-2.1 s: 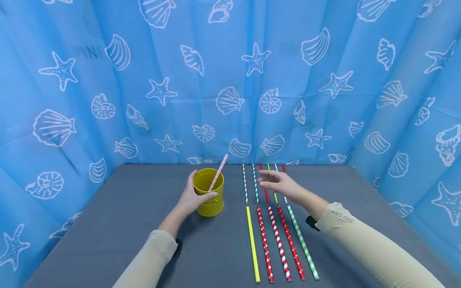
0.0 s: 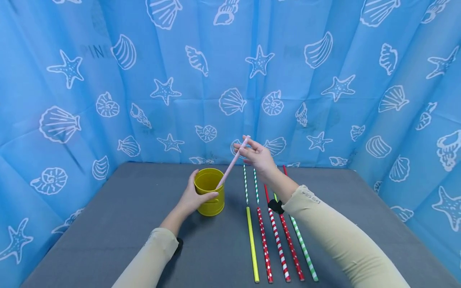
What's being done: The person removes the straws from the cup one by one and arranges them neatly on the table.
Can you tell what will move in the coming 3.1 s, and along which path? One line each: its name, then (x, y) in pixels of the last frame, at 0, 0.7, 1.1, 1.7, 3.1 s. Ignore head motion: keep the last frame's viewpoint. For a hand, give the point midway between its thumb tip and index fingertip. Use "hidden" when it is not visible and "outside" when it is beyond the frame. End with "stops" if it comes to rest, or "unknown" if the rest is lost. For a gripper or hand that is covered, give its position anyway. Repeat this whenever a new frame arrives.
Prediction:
pale pink patterned straw: (233, 162) (271, 166) (289, 184) (308, 218) (313, 244)
right hand: (244, 142) (277, 131) (291, 155) (304, 186) (302, 217)

